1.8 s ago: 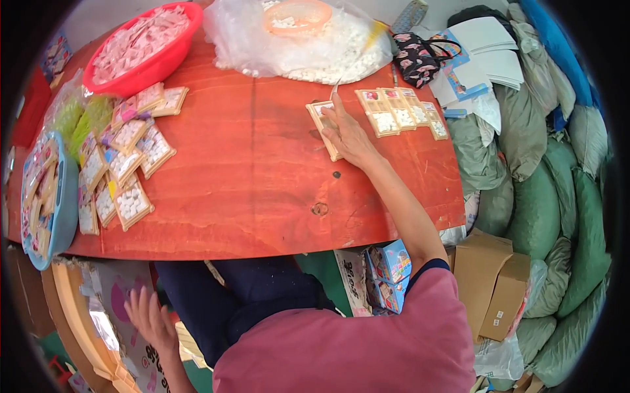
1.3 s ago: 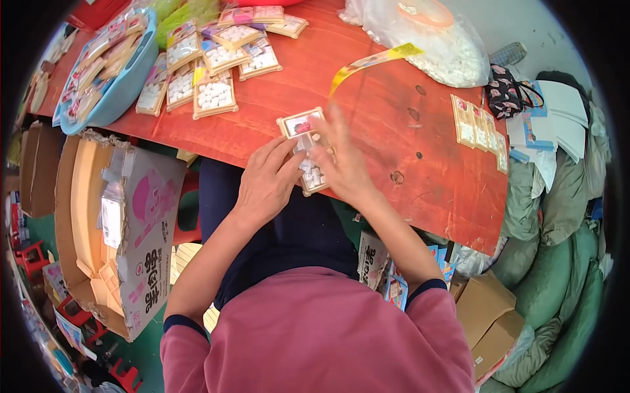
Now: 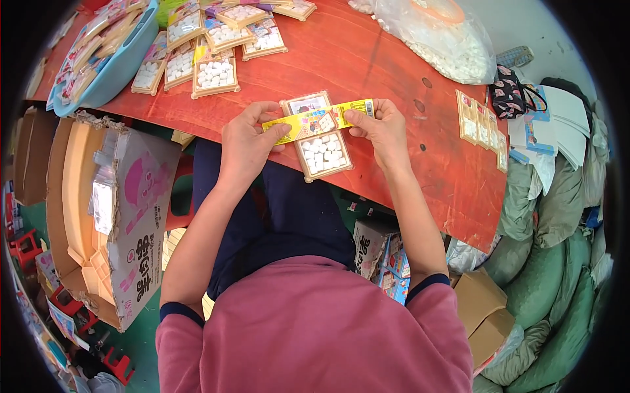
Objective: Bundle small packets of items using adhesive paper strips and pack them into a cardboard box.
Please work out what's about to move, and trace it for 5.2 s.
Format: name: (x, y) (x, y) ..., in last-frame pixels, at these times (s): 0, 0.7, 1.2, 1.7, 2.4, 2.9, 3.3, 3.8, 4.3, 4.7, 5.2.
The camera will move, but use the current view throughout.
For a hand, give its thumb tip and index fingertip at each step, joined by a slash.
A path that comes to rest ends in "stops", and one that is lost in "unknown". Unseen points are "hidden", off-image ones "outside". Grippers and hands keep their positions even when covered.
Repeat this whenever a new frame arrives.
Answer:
candy tray with clear lid: (316, 137) (280, 159) (273, 164) (262, 164) (228, 177) (237, 156) (211, 97) (254, 4) (305, 29) stops
yellow label strip: (317, 121) (280, 148) (273, 154) (265, 158) (222, 165) (237, 145) (216, 89) outside (306, 25) stops
multicolored label sheet: hidden hidden hidden hidden hidden (61, 71) (61, 71) (61, 71) (61, 71) (60, 69) (74, 57)
left hand: (285, 124)/(277, 107) (247, 160)/(238, 147) (247, 162)/(251, 161) (243, 161)/(245, 162) (226, 160)/(246, 150) (226, 142)/(241, 139) (190, 102)/(198, 93) (44, 126)/(48, 123) (87, 74)/(83, 70) (83, 73)/(84, 76) (96, 61)/(93, 60)
right hand: (347, 108)/(359, 105) (306, 133)/(324, 124) (298, 137)/(315, 127) (296, 129)/(307, 127) (228, 157)/(252, 154) (237, 132)/(252, 116) (219, 104)/(220, 87) (279, 45)/(290, 20) (266, 103)/(257, 80) (266, 106)/(254, 83) (273, 109)/(262, 83)

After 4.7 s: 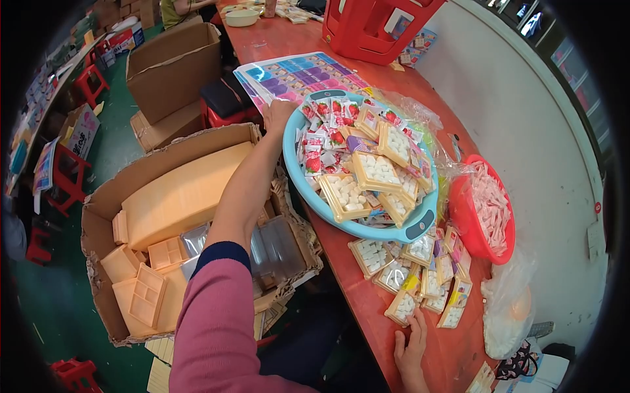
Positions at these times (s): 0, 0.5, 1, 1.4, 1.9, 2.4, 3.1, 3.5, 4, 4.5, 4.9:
multicolored label sheet: (298, 81) (307, 84) (297, 76) (271, 75) (147, 351) hidden (394, 375) (389, 368) outside outside outside
blue label strip: hidden hidden hidden hidden hidden hidden (314, 352) (348, 290) (383, 346) (330, 365) (292, 374)
blue label strip: hidden hidden hidden hidden hidden hidden (327, 360) (364, 296) (396, 348) (344, 366) (307, 375)
purple label strip: hidden hidden hidden hidden hidden hidden (340, 368) (379, 303) (408, 351) (357, 369) (321, 376)
left hand: (296, 111)/(292, 112) (307, 110)/(304, 104) (286, 89)/(283, 88) (252, 73)/(247, 72) (112, 296)/(90, 285) outside (353, 317)/(343, 299) (327, 322)/(329, 312) (333, 339)/(329, 315) outside (315, 346)/(320, 335)
right hand: (399, 333)/(409, 317) (400, 337)/(412, 321) (397, 332)/(407, 316) (396, 327)/(409, 312) (377, 354)/(399, 322) (459, 341)/(466, 310) (447, 336)/(454, 321) (436, 380)/(433, 374) outside outside (466, 384)/(470, 380)

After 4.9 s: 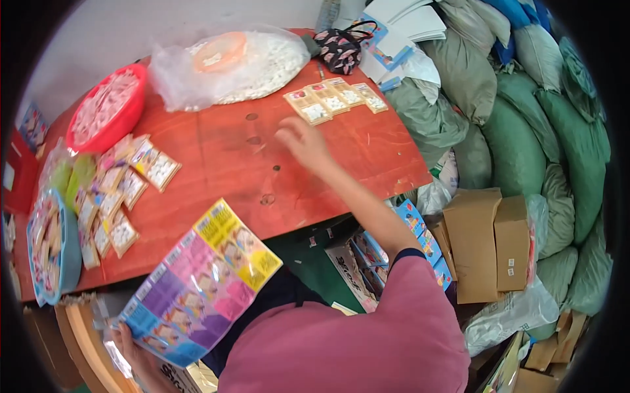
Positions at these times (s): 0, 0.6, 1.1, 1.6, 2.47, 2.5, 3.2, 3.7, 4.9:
candy tray with clear lid: (307, 106) (307, 106) (296, 123) (250, 150) (236, 159) stops
candy tray with clear lid: (328, 98) (328, 98) (315, 109) (273, 131) (261, 138) stops
candy tray with clear lid: (345, 92) (344, 94) (327, 98) (290, 115) (285, 121) stops
candy tray with clear lid: (370, 97) (370, 97) (370, 97) (370, 97) (320, 118) (318, 117) (323, 123) stops
multicolored label sheet: (200, 285) (214, 279) (218, 271) (217, 275) (211, 260) (211, 261) (198, 302) (182, 297) (186, 315)
blue label strip: (157, 344) (162, 336) (166, 321) (167, 321) (164, 303) (167, 303) (172, 332) (160, 353) (195, 314)
blue label strip: (169, 330) (179, 321) (184, 308) (184, 309) (179, 292) (181, 291) (186, 320) (168, 323) (181, 325)
purple label strip: (181, 316) (198, 315) (202, 304) (201, 306) (200, 284) (202, 281) (210, 309) (175, 299) (192, 311)
left hand: (119, 326)/(118, 317) (114, 303)/(121, 287) (123, 290)/(122, 273) (126, 291)/(126, 275) (138, 281)/(141, 276) (140, 280)/(143, 275) (134, 310)/(151, 304) (130, 324)/(137, 321) (140, 322)/(147, 321)
right hand: (277, 133)/(283, 123) (340, 85)/(361, 78) (315, 100)/(332, 86) (277, 126)/(298, 108) (318, 120)/(331, 105) (317, 119)/(330, 103) (146, 307)/(134, 305) (169, 342)/(166, 341) (214, 301)/(202, 276)

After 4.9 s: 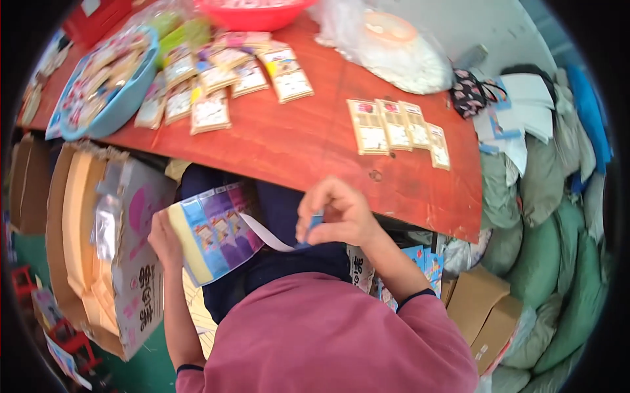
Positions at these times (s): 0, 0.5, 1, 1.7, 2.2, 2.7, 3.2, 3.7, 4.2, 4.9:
candy tray with clear lid: (367, 127) (367, 127) (359, 134) (331, 160) (324, 165) (317, 168) (262, 190) (279, 180) (279, 182) (275, 186)
blue label strip: (276, 241) (400, 241) (396, 223) (348, 205) (329, 152) (319, 160) (268, 188) (280, 172) (281, 172) (268, 181)
left hand: (160, 211)/(166, 214) (342, 166)/(341, 131) (369, 162)/(366, 124) (310, 168)/(306, 133) (303, 151)/(298, 142) (297, 163)/(291, 158) (237, 191)/(234, 191) (254, 179)/(250, 181) (266, 180)/(266, 185) (247, 187)/(263, 177)
right hand: (310, 239)/(314, 208) (417, 211)/(428, 184) (426, 199)/(433, 180) (376, 166)/(383, 146) (352, 145)/(371, 135) (341, 152)/(356, 137) (286, 173)/(298, 152) (299, 159)/(311, 139) (297, 161)/(311, 141) (281, 166)/(283, 153)

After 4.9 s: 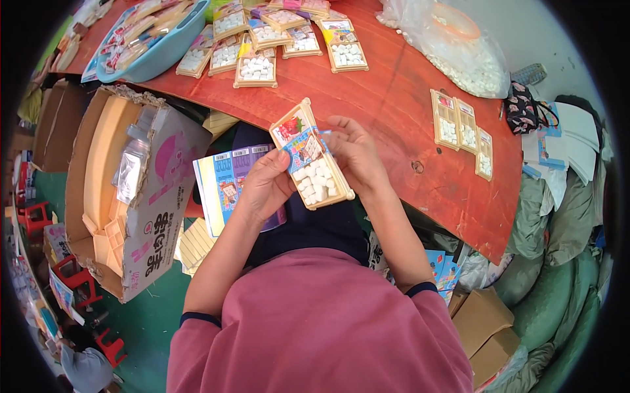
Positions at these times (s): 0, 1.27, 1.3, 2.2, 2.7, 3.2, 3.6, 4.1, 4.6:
candy tray with clear lid: (311, 154) (331, 77) stops
candy tray with clear lid: (445, 119) (445, 119) (445, 119) (445, 119) (445, 119) (445, 119) (441, 117) (393, 160) (392, 161)
multicolored label sheet: (236, 189) (236, 189) (236, 189) (237, 202) (238, 199) (235, 187) stops
blue label strip: (305, 148) (327, 68) stops
blue label strip: (227, 192) (227, 192) (227, 192) (232, 202) (227, 198) (387, 250) (471, 244) (411, 221) (400, 154)
purple label strip: (243, 174) (243, 174) (243, 174) (254, 203) (254, 204) (244, 188) stops
left hand: (282, 149)/(301, 143) (229, 106)/(222, 104) (230, 123)/(221, 118) (211, 158)/(213, 164) (208, 153)/(212, 162) (272, 139)/(280, 124) (439, 154)/(447, 125) (384, 194)/(400, 169) (374, 145)/(370, 138)
right hand: (322, 134)/(325, 122) (294, 173)/(295, 171) (290, 174)/(289, 169) (223, 163)/(216, 155) (240, 182)/(238, 176) (424, 248)/(446, 226) (473, 253)/(484, 230) (444, 190)/(453, 170) (427, 151)/(440, 149)

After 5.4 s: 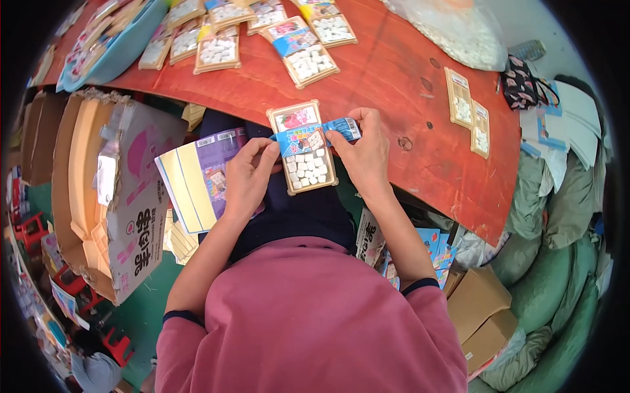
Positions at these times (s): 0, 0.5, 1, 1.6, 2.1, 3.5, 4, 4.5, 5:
candy tray with clear lid: (302, 147) (300, 147) (289, 150) (249, 107) outside stops
candy tray with clear lid: (459, 97) (459, 97) (459, 97) (459, 97) (451, 95) (376, 107) (371, 117) stops
multicolored label sheet: (204, 179) (204, 179) (204, 179) (204, 179) (204, 179) (216, 186) (214, 192) (212, 198) (213, 184)
blue label strip: (305, 140) (304, 137) (290, 137) (246, 95) outside stops
purple label strip: (216, 180) (216, 180) (216, 180) (216, 180) (216, 180) (221, 185) (226, 188) (221, 190) (303, 279)
left hand: (274, 144)/(274, 146) (281, 141)/(289, 146) (267, 140)/(293, 134) (236, 101)/(264, 94) (202, 61)/(206, 53) (198, 159)/(198, 145) (199, 145)/(198, 146) (196, 145)/(195, 158) (182, 147)/(183, 136)
right hand: (333, 133)/(354, 118) (332, 131)/(351, 118) (295, 132)/(302, 126) (321, 102)/(325, 98) (445, 86)/(455, 80) (353, 113)/(373, 84) (233, 142)/(225, 128) (208, 154)/(200, 148) (327, 281)/(348, 278)

